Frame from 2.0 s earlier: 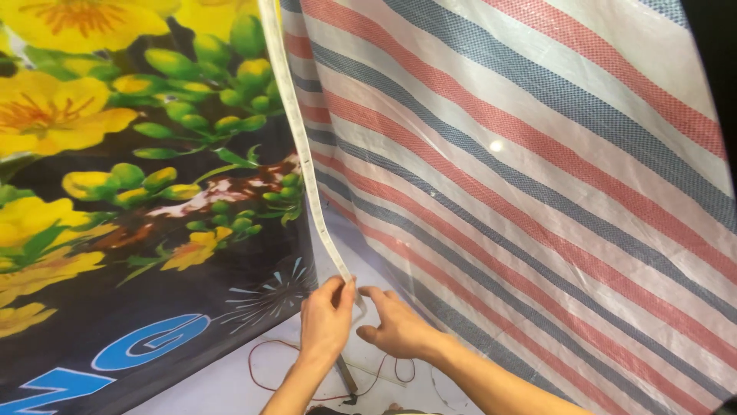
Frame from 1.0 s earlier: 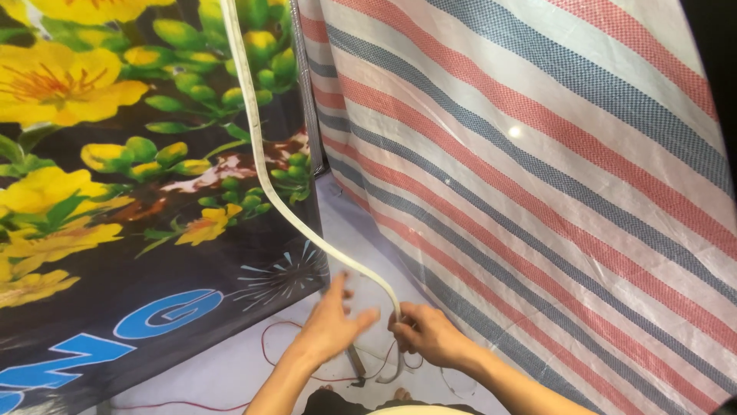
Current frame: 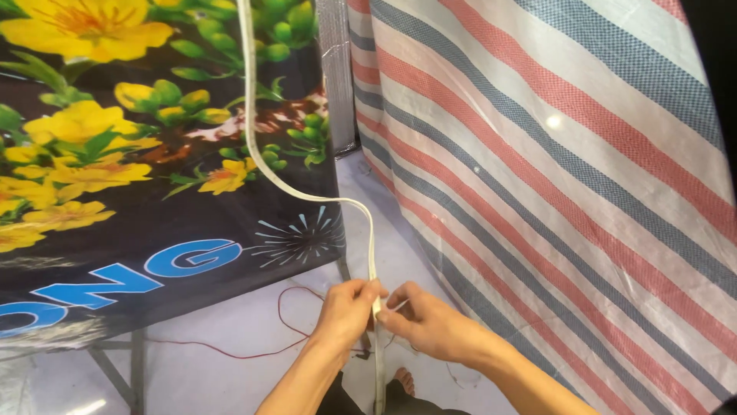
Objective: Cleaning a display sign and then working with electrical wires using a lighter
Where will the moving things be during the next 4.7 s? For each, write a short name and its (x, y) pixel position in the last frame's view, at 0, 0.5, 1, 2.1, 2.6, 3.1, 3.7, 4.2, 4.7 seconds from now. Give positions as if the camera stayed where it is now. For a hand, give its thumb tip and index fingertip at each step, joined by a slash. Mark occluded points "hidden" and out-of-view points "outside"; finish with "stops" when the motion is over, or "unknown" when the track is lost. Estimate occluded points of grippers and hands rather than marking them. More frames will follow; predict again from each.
white LED light strip: (299, 195) (282, 182) (255, 186) (302, 155) (306, 157) (307, 162) (316, 164) (321, 171) (389, 193)
left hand: (374, 284)/(388, 297) (432, 277)/(431, 295) (415, 276)/(437, 295) (421, 271)/(437, 287) (431, 272)/(448, 290) (429, 269)/(448, 289) (432, 284)/(443, 314) (427, 301)/(441, 323) (377, 319)/(382, 325)
right hand: (380, 312)/(390, 314) (427, 308)/(422, 329) (420, 335)/(405, 338) (419, 314)/(413, 328) (423, 306)/(430, 324) (424, 306)/(426, 324) (424, 305)/(430, 319) (479, 296)/(447, 271) (398, 317)/(396, 327)

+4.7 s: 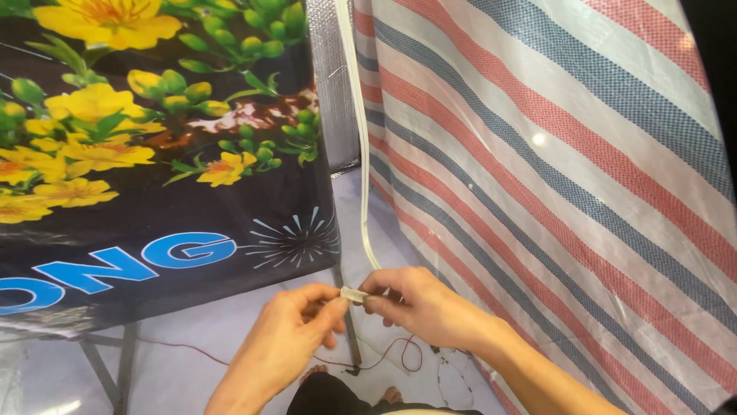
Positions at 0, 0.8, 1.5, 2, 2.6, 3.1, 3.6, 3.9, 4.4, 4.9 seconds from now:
white LED light strip: (365, 184) (344, 173) (341, 174) (350, 176) (338, 178) (346, 181) (317, 188) (300, 192) (314, 188) (346, 179)
left hand: (346, 303)/(352, 311) (351, 273)/(357, 282) (361, 263)/(364, 266) (362, 261)/(366, 272) (361, 267)/(363, 271) (362, 263)/(365, 270) (350, 257)/(356, 245) (351, 259)/(352, 244) (346, 257)/(352, 254) (365, 266)/(368, 271)
right hand: (367, 302)/(365, 313) (360, 291)/(355, 304) (363, 277)/(367, 298) (362, 280)/(365, 302) (362, 286)/(365, 298) (361, 284)/(362, 295) (365, 275)/(364, 291) (368, 271)/(358, 287) (366, 269)/(358, 286) (365, 257)/(359, 255)

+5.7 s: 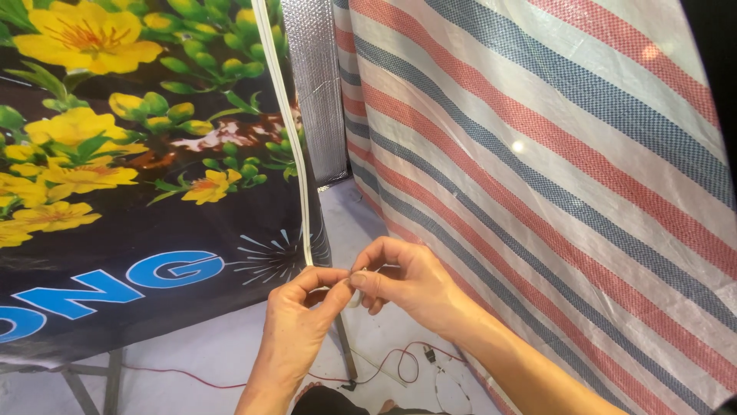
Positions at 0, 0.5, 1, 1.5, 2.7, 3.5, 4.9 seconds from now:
white LED light strip: (304, 190) (323, 186) (312, 183) (333, 183) (348, 198) (329, 216) (357, 212)
left hand: (353, 281)/(355, 284) (353, 288)/(354, 289) (353, 288)/(353, 296) (101, 353)/(120, 349) outside outside unknown
right hand: (352, 279)/(358, 278) (353, 288)/(364, 282) (355, 280)/(363, 288) (365, 276)/(370, 285) (335, 300)/(331, 296) (302, 323)/(301, 304) outside

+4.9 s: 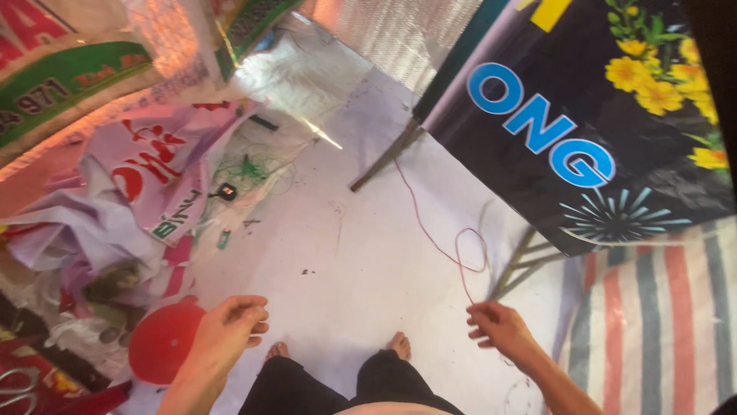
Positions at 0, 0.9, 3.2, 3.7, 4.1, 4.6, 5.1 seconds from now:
green lighter: hidden hidden hidden (224, 176) (273, 117) (437, 193) (553, 258)
left hand: (260, 313)/(269, 305) (285, 301)/(291, 308) unknown
right hand: (475, 316)/(468, 312) (472, 311)/(461, 308) (389, 276)/(387, 286) (353, 207)/(348, 212) (365, 166)/(358, 170) (478, 240)/(465, 237) (588, 325)/(569, 314)

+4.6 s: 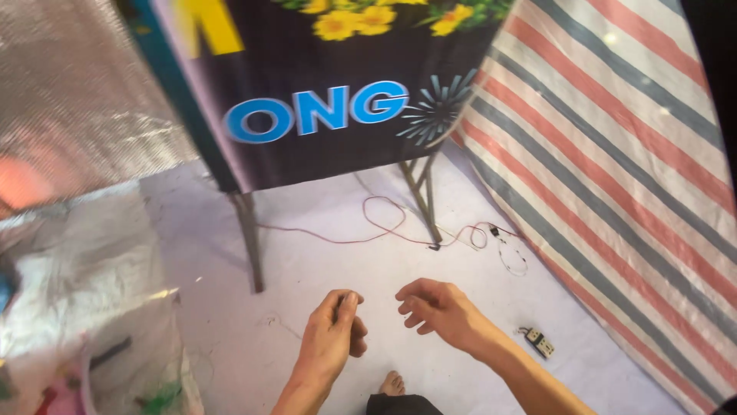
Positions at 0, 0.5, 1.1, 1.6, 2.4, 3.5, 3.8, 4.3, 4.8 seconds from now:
white LED light strip: (474, 86) (474, 86) (474, 86) (479, 34) (473, 37) (451, 61) (434, 51) (486, 63) (484, 34)
green lighter: (337, 311) (463, 229) (483, 93) (496, 77) (493, 76) (520, 66) (530, 58) (537, 49) (527, 14)
left hand: (351, 297)/(366, 306) (480, 221)/(485, 232) (498, 97)/(499, 95) (503, 79)/(502, 74) (504, 77)/(498, 75) (533, 65)/(538, 69) (546, 56)/(553, 61) (554, 46)/(553, 48) outside/(540, 1)
right hand: (411, 300)/(398, 302) (535, 249)/(515, 251) (518, 107)/(508, 114) (538, 82)/(527, 88) (538, 75)/(531, 77) (544, 160)/(540, 155) (589, 160)/(578, 161) outside (566, 28)/(558, 28)

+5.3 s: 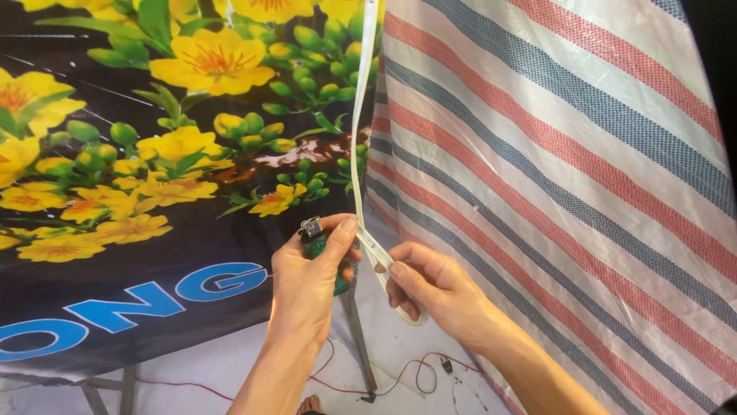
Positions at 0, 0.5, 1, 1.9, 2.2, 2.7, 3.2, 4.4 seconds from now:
white LED light strip: (356, 184) (369, 185) (351, 190) (326, 245) (325, 228) (341, 225) (337, 229) (330, 235)
green lighter: (324, 254) (325, 267) (326, 267) (268, 257) (270, 270) (280, 283) (292, 294) (299, 288)
left hand: (351, 221)/(354, 222) (354, 232)/(356, 236) (349, 228)/(349, 233) (256, 244)/(270, 215) (246, 241)/(283, 264) (271, 249)/(288, 296) (276, 276)/(301, 306) (280, 276)/(310, 297)
right hand: (395, 265)/(384, 276) (385, 269)/(378, 281) (382, 268)/(373, 280) (377, 244)/(361, 258) (353, 253)/(339, 272) (353, 268)/(343, 289) stops

